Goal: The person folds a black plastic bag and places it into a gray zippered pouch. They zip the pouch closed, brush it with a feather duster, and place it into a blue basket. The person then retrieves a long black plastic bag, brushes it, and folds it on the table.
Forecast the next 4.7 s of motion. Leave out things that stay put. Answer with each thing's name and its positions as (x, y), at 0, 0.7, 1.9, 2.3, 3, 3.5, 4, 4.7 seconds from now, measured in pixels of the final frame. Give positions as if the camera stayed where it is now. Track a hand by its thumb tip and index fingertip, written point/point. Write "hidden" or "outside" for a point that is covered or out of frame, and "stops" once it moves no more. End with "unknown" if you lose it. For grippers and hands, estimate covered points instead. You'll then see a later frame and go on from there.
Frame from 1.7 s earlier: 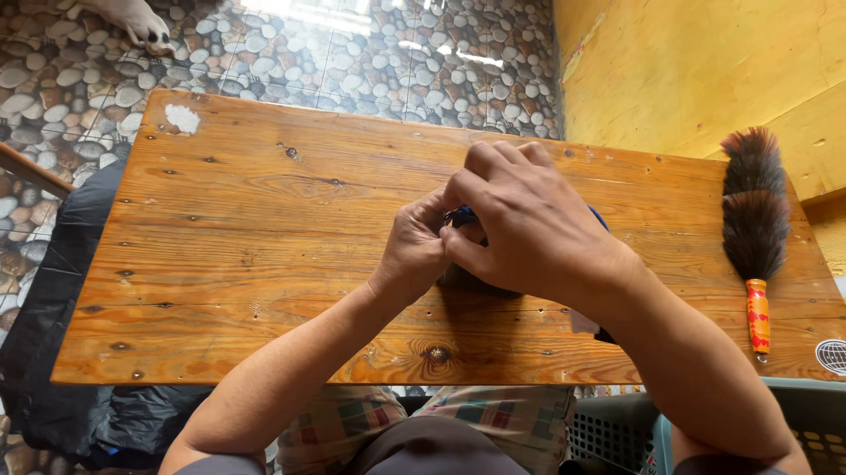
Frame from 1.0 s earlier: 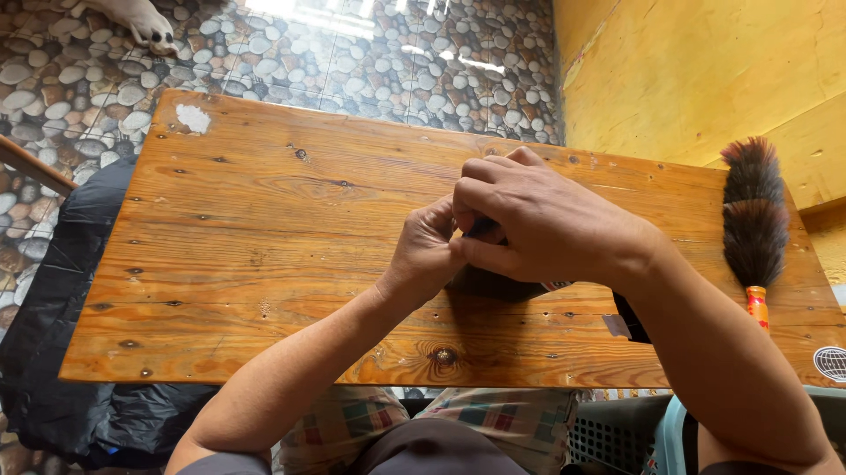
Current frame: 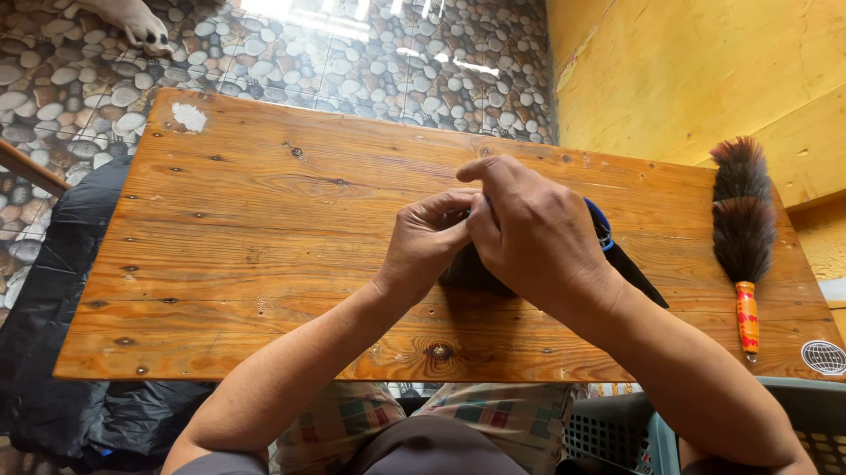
gray zippered pouch with blue trim: (486, 261) (481, 237) (499, 242) (498, 244) (501, 244) (497, 244) (497, 246) (491, 239)
left hand: (485, 217)/(485, 205) (447, 200)/(445, 185) (510, 228)/(491, 216) (507, 227)/(494, 217) (508, 226)/(500, 209) (511, 223)/(492, 216) (509, 221)/(509, 206) (477, 221)/(480, 191)
right hand: (483, 200)/(471, 174) (517, 227)/(527, 181) (527, 230)/(533, 220) (526, 230)/(531, 223) (526, 230)/(528, 217) (526, 228)/(533, 219) (522, 233)/(524, 203) (517, 220)/(518, 215)

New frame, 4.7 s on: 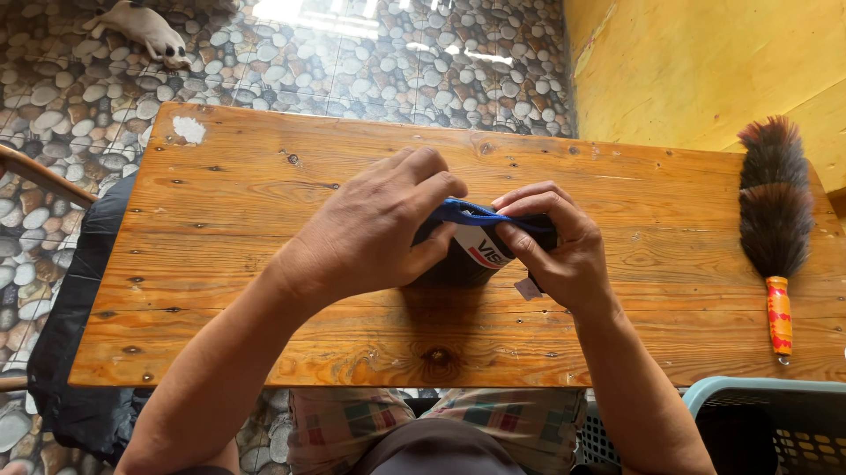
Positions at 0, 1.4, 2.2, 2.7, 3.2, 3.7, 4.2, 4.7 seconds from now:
gray zippered pouch with blue trim: (473, 245) (471, 250) (485, 258) (476, 262) (510, 203) (496, 228) (511, 225) (508, 226)
feather duster with orange handle: (776, 227) (776, 227) (776, 227) (776, 227) (776, 227) (776, 227) (776, 227) (760, 221)
left hand: (456, 228)/(458, 197) (443, 195)/(452, 198) (500, 195)/(512, 202) (523, 182)/(523, 205) (465, 189)/(457, 147) (486, 206)/(474, 168) (464, 203)/(446, 168) (456, 197)/(444, 194)
right hand: (503, 225)/(503, 219) (503, 224)/(504, 214) (498, 231)/(517, 193) (501, 230)/(515, 205) (571, 176)/(578, 171) (515, 209)/(528, 170) (610, 203)/(631, 171) (737, 265)/(759, 265)

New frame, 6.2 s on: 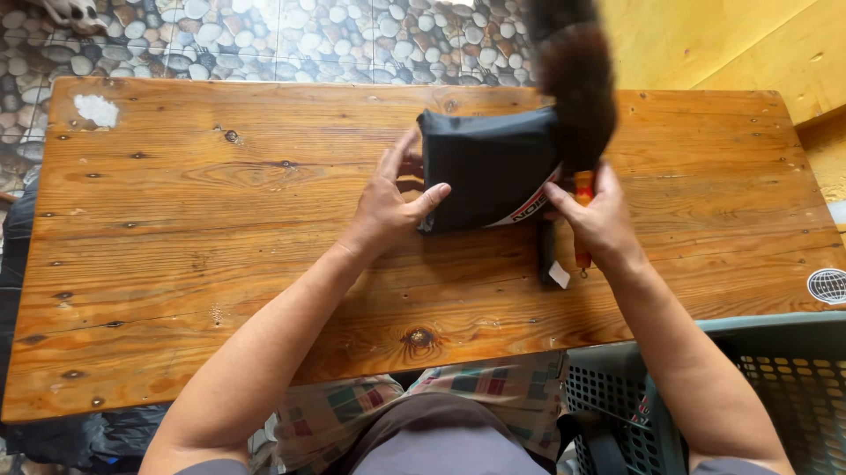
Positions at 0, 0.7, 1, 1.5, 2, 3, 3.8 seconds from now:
gray zippered pouch with blue trim: (486, 169) (463, 196) (468, 197) (458, 196) (461, 198) (468, 192) (525, 260)
feather duster with orange handle: (579, 106) (533, 162) (578, 171) (525, 204) (511, 206) (702, 159) (702, 159)
left hand: (449, 192)/(411, 137) (417, 249)/(429, 202) (417, 248)/(421, 199) (401, 255)/(409, 203) (403, 249)/(403, 213) (397, 245)/(433, 191) (480, 262)/(478, 250)
right hand: (544, 186)/(570, 170) (584, 301)/(574, 264) (601, 294)/(600, 239) (596, 305)/(592, 252) (595, 321)/(587, 268) (522, 217)/(523, 163) (575, 217)/(563, 208)

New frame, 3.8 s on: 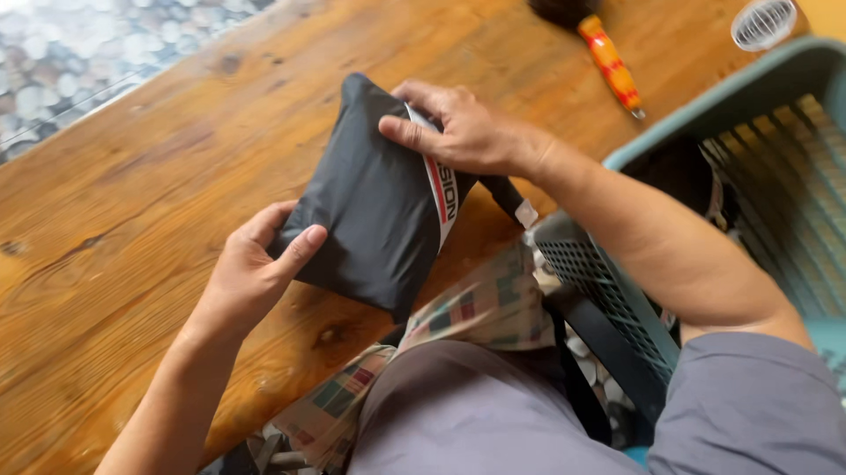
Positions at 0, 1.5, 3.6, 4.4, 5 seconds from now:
gray zippered pouch with blue trim: (373, 198) (523, 94) hidden hidden hidden
long black plastic bag: hidden hidden outside (94, 471) (122, 440)
left hand: (324, 229)/(326, 212) (466, 242)/(447, 234) outside outside outside
right hand: (387, 123)/(386, 113) (517, 79)/(508, 51) outside (210, 449)/(245, 416) (192, 455)/(220, 430)

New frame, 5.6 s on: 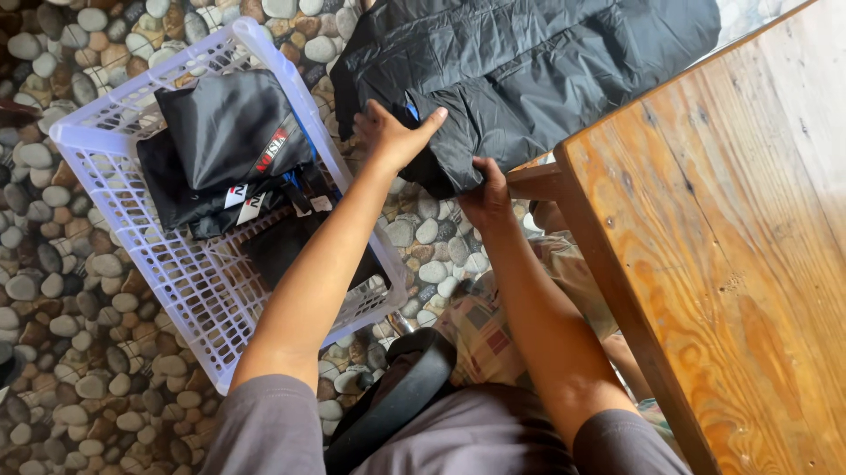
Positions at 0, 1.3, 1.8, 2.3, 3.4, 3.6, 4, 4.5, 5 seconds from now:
long black plastic bag: (542, 99) (354, 256) (215, 228) outside outside outside outside outside outside
left hand: (446, 110)/(367, 104) (226, 317)/(235, 238) unknown
right hand: (468, 152)/(467, 153) (490, 153)/(480, 147) (546, 45)/(570, 21) outside outside outside outside outside outside

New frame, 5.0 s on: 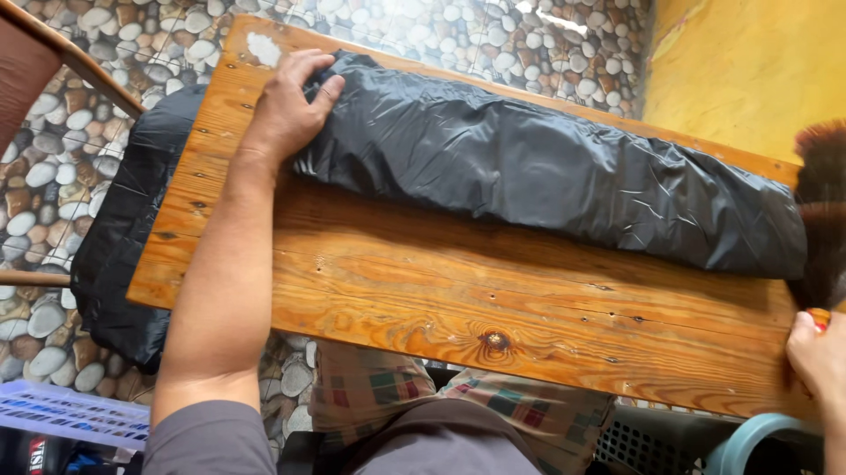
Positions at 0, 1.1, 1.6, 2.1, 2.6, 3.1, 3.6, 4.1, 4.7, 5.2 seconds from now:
feather duster with orange handle: (822, 244) (545, 213) (565, 247) outside outside stops
long black plastic bag: (535, 169) (537, 166) (529, 177) (544, 174) (539, 171) (526, 198) (554, 171) (526, 250) (526, 249) (557, 218)
left hand: (339, 81)/(333, 61) (338, 77)/(344, 65) (343, 68)/(342, 51) (444, 119)/(424, 82) (464, 123)/(456, 75) (471, 154)/(443, 112) (493, 149)/(456, 107) (458, 315)/(427, 274) (421, 214)/(421, 213) (423, 74)/(402, 16)
right hand: (810, 307)/(807, 325) (564, 320)/(560, 312) (588, 362)/(589, 329) outside (741, 205)/(757, 164) (663, 203)/(682, 171) (739, 217)/(772, 192) (663, 365)/(697, 311) (694, 327)/(688, 293) (824, 183)/outside

